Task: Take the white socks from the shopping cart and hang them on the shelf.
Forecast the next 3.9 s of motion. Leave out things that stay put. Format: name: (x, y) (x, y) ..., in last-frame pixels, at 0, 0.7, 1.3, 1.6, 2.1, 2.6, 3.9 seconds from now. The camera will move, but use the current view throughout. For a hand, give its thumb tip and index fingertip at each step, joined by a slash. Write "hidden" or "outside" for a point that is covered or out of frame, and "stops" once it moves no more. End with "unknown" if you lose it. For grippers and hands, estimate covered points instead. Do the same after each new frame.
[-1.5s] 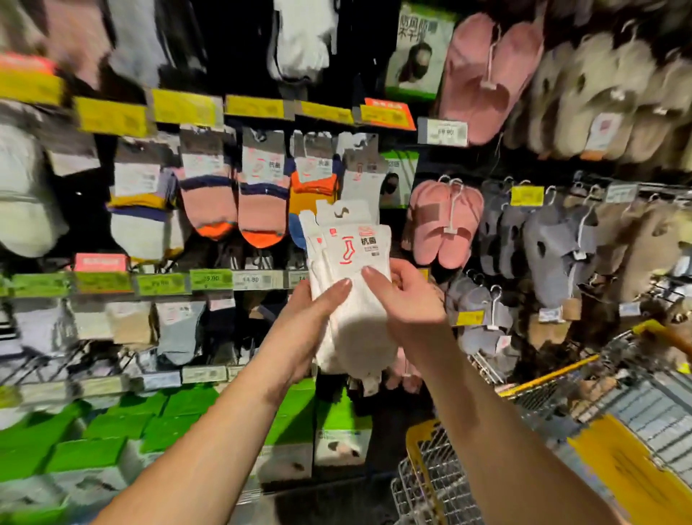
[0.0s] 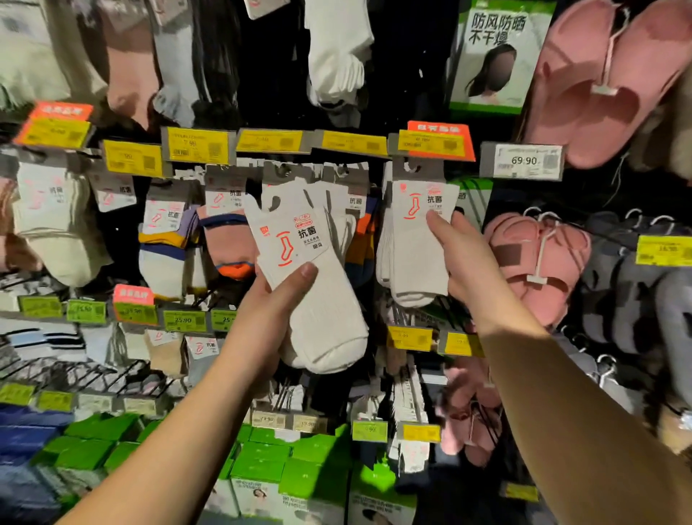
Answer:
bunch of white socks: (314, 284) (314, 277) (340, 283) (354, 285) (318, 271) (327, 273) (345, 286)
pair of white socks: (418, 240) (403, 234) (409, 227) (409, 227) (409, 227) hidden hidden
pair of white socks: hidden hidden hidden hidden (374, 288) (411, 244) (409, 227)
left hand: (320, 269)/(306, 248) (313, 265)/(306, 243) (343, 271)/(339, 254) (352, 261)/(348, 248) (332, 256)/(328, 247) (314, 243)/(318, 244) (333, 256)/(339, 253)
right hand: (428, 213)/(420, 210) (406, 207)/(413, 234) (365, 255)/(367, 262) (366, 272)/(358, 263) (384, 255)/(377, 247) (420, 213)/(415, 208) (387, 261)/(381, 269)

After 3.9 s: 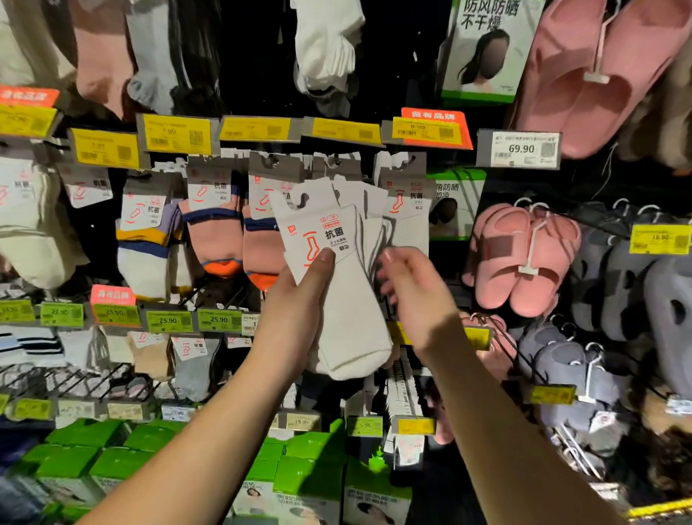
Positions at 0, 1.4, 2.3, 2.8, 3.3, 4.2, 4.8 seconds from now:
bunch of white socks: (339, 281) (323, 264) (333, 276) (360, 280) (330, 258) (341, 256) (358, 264)
pair of white socks: hidden (411, 237) (405, 228) (414, 220) hidden hidden hidden
pair of white socks: hidden hidden hidden hidden (387, 267) (401, 229) (409, 223)
left hand: (326, 250)/(332, 247) (301, 235)/(311, 238) (304, 252)/(317, 251) (348, 266)/(344, 264) (313, 258)/(319, 262) (313, 252)/(322, 258) (329, 258)/(336, 262)
right hand: (382, 254)/(377, 263) (418, 203)/(410, 197) (420, 224)/(417, 245) (372, 268)/(369, 269) (401, 248)/(395, 235) (412, 204)/(423, 240) (408, 252)/(406, 278)

